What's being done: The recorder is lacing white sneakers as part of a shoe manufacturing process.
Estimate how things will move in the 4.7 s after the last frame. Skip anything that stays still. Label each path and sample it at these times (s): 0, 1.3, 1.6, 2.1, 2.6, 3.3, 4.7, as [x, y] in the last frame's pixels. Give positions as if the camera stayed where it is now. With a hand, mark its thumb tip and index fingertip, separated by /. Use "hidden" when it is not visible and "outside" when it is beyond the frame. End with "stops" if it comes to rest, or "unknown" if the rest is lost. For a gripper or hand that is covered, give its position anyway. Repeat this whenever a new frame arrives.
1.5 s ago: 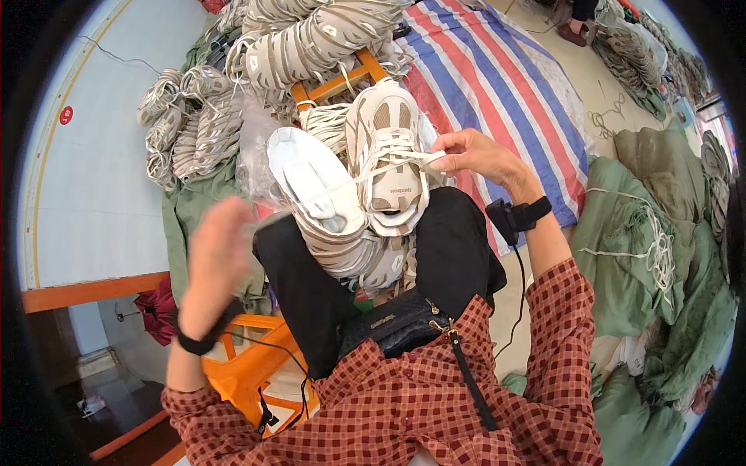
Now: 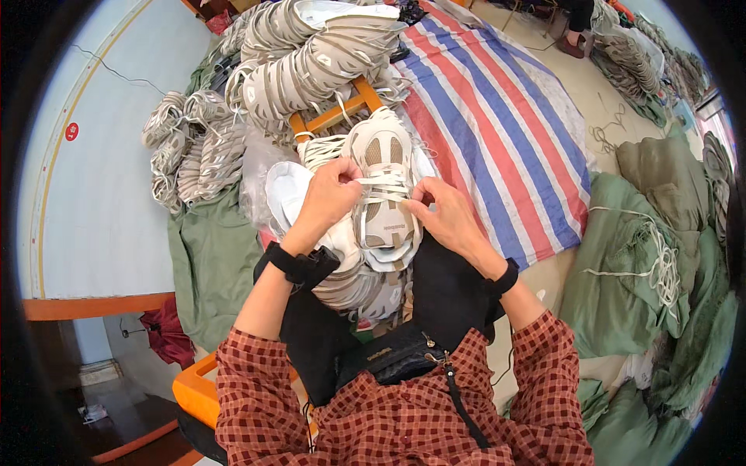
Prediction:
white shoelace: [384, 186] [395, 187] [391, 189] [387, 189] [400, 188] [387, 206] [387, 197]
left hand: [357, 186]/[356, 183] [376, 199]/[368, 204] [381, 190]/[371, 200] [368, 206]/[363, 199] [394, 203]/[386, 198] [205, 170]/[238, 156] [122, 255]/[128, 249]
right hand: [411, 206]/[420, 201] [451, 297]/[442, 291] [461, 281]/[451, 276] [495, 270]/[486, 274] [505, 319]/[501, 315] [547, 267]/[545, 268] [539, 217]/[531, 219]

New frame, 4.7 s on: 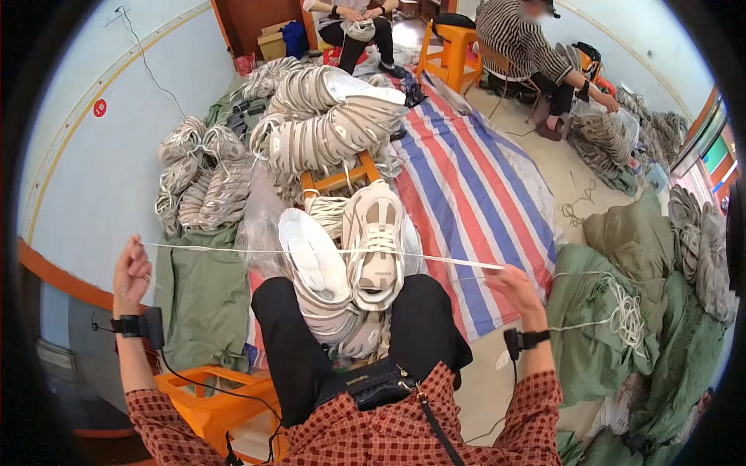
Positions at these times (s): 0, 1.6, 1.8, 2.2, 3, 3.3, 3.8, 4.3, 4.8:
white shoelace: [378, 243] [379, 237] [374, 236] [371, 236] [380, 236] [380, 235] [384, 230] [379, 234] [375, 234]
left hand: [130, 243]/[137, 239] [354, 264]/[355, 262] [348, 258]/[347, 255] [351, 247]/[347, 244] [356, 251]/[358, 245] [362, 248]/[358, 239] [362, 258]/[367, 240] [362, 253]/[364, 246] [374, 334]/[376, 328]
right hand: [501, 272]/[494, 275] [402, 253]/[400, 249] [395, 252]/[396, 245] [381, 238]/[386, 235] [395, 261]/[405, 243] [402, 265]/[408, 251] [402, 261]/[401, 254] [383, 277]/[383, 266] [400, 245]/[398, 241]

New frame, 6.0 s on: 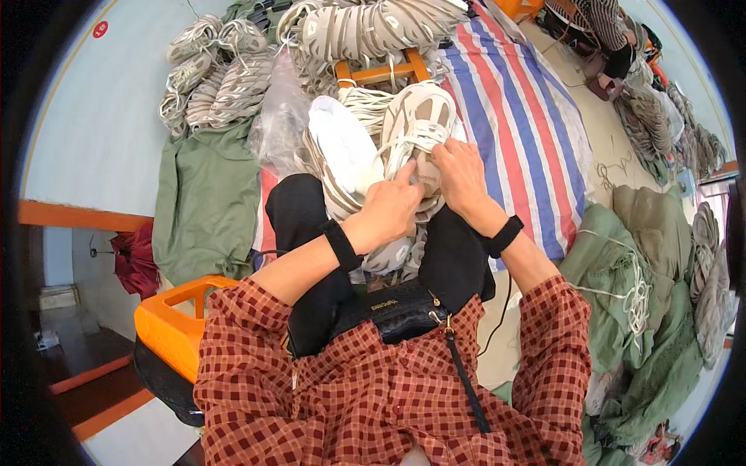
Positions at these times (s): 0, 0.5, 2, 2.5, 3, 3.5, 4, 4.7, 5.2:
white shoelace: [421, 137] [419, 140] [418, 142] [435, 145] [434, 146] [433, 146] [426, 149] [436, 144] [427, 144]
left hand: [407, 208]/[411, 199] [409, 206]/[413, 197] [405, 166]/[405, 162] [415, 153]/[414, 152] [415, 151]/[418, 144] [418, 158]/[418, 152] [418, 164]/[414, 161] [429, 159]/[426, 150] [420, 146]/[418, 145]
right hand: [443, 166]/[438, 157] [433, 169]/[431, 160] [423, 115]/[425, 120] [454, 99]/[452, 101] [443, 189]/[445, 175] [447, 185]/[443, 161] [439, 190]/[437, 174] [446, 170]/[457, 159] [435, 163]/[441, 158]

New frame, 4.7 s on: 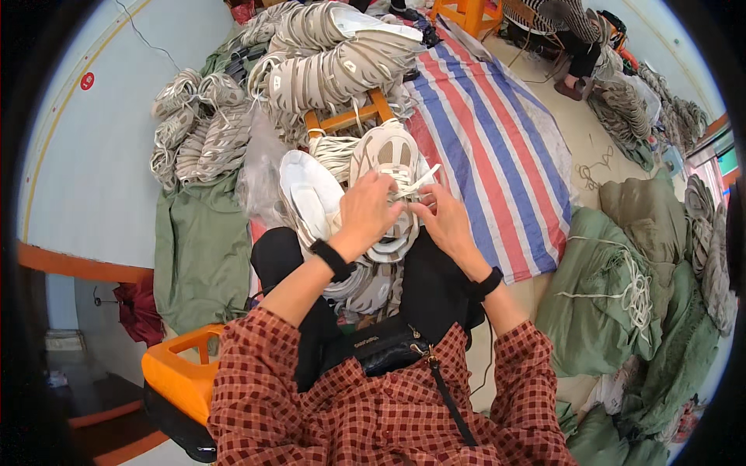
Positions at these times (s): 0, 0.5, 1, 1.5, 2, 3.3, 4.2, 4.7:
left hand: [394, 199]/[390, 191] [384, 188]/[383, 186] [369, 235]/[371, 231] [384, 198]/[389, 191] [382, 191]/[372, 195] [368, 219]/[367, 197] [377, 232]/[362, 201] [377, 219]/[357, 199]
right hand: [413, 207]/[423, 194] [401, 201]/[407, 195] [519, 220]/[515, 223] [496, 243]/[493, 249] [589, 299]/[592, 301] [427, 253]/[436, 230] [403, 240]/[421, 217] [410, 236]/[421, 216]

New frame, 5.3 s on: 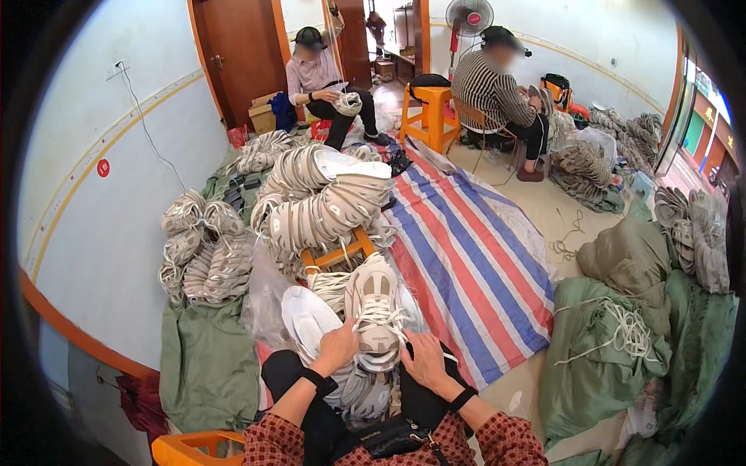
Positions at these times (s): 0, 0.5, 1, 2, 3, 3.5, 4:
left hand: [353, 335]/[352, 323] [355, 337]/[353, 323] [353, 339]/[350, 323] [358, 340]/[356, 324] [349, 359]/[346, 356] [214, 361]/[214, 357] [366, 335]/[359, 326]
right hand: [402, 349]/[407, 332] [397, 347]/[406, 332] [397, 348]/[405, 332] [406, 321]/[405, 312] [412, 309]/[416, 307] [393, 324]/[401, 322] [394, 325]/[398, 323]

